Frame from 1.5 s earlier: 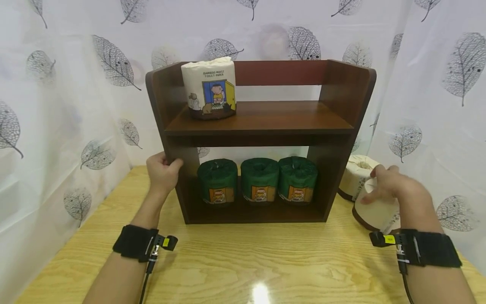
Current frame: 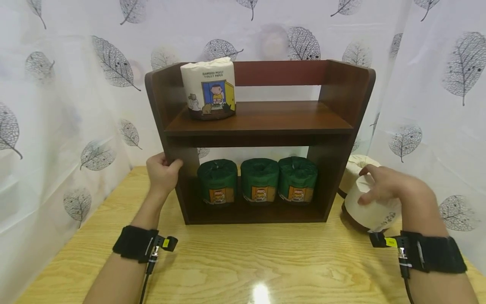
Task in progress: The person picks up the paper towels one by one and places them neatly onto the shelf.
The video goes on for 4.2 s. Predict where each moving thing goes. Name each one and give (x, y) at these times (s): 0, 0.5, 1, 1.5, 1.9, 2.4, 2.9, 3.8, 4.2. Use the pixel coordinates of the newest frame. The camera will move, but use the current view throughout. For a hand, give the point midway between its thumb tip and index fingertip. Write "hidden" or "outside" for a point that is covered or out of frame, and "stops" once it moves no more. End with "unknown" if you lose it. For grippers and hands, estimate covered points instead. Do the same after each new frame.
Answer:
white cartoon-wrapped paper roll: (372, 203) (368, 196) (371, 186) (376, 171) (379, 162) (383, 153) (385, 145) (392, 132) (399, 125)
right hand: (359, 189) (359, 181) (365, 172) (373, 160) (380, 152) (386, 149) (390, 143) (400, 129) (410, 124)

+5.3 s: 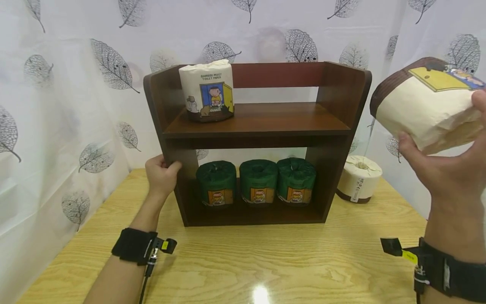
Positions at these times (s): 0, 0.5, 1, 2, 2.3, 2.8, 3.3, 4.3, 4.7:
white cartoon-wrapped paper roll: hidden hidden hidden (342, 125) (330, 119) (314, 110) (287, 102) stops

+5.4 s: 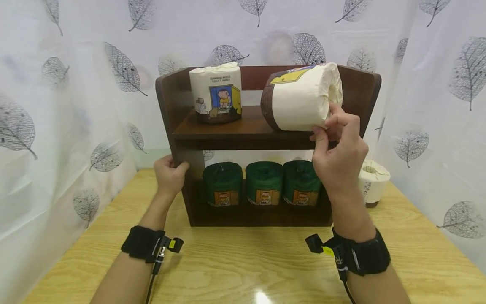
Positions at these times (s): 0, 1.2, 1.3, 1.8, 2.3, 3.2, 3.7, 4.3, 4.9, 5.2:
white cartoon-wrapped paper roll: (301, 98) (266, 90) (264, 92) stops
right hand: (324, 126) (282, 77) (276, 74) (276, 74) (241, 46) (253, 76) (261, 74) (271, 75) (276, 74) (265, 74)

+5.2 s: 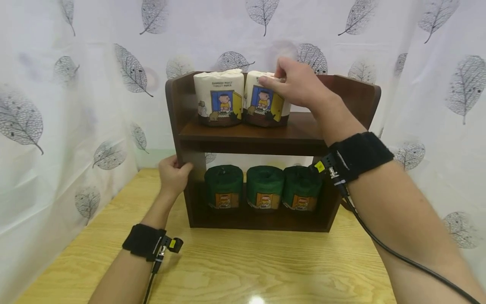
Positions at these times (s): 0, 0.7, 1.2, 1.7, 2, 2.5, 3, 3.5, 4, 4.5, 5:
right hand: (271, 81) (261, 82) (268, 82) (268, 81) (265, 82) (271, 83) (279, 86) (271, 117) (284, 138) (296, 152) (306, 157)

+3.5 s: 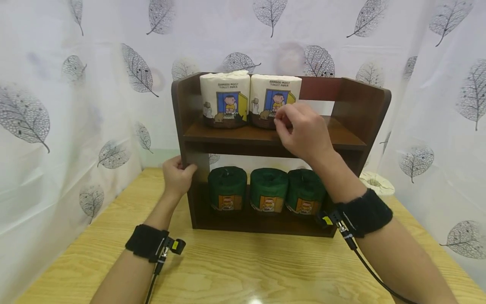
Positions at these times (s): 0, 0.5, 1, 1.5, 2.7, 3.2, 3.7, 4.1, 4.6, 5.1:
right hand: (278, 120) (290, 141) (303, 156) (313, 161) (405, 139) (413, 137) (407, 138) (399, 141) (392, 145) (387, 151)

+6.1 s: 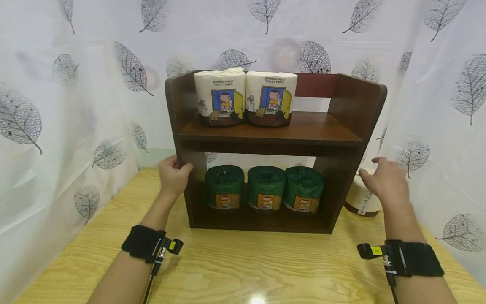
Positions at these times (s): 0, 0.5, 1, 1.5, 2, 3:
white cartoon-wrapped paper roll: (365, 193) (365, 193) (366, 192) (366, 192) (366, 193) (375, 165)
right hand: (368, 166) (358, 179) (359, 183) (359, 186) (358, 186) (368, 163)

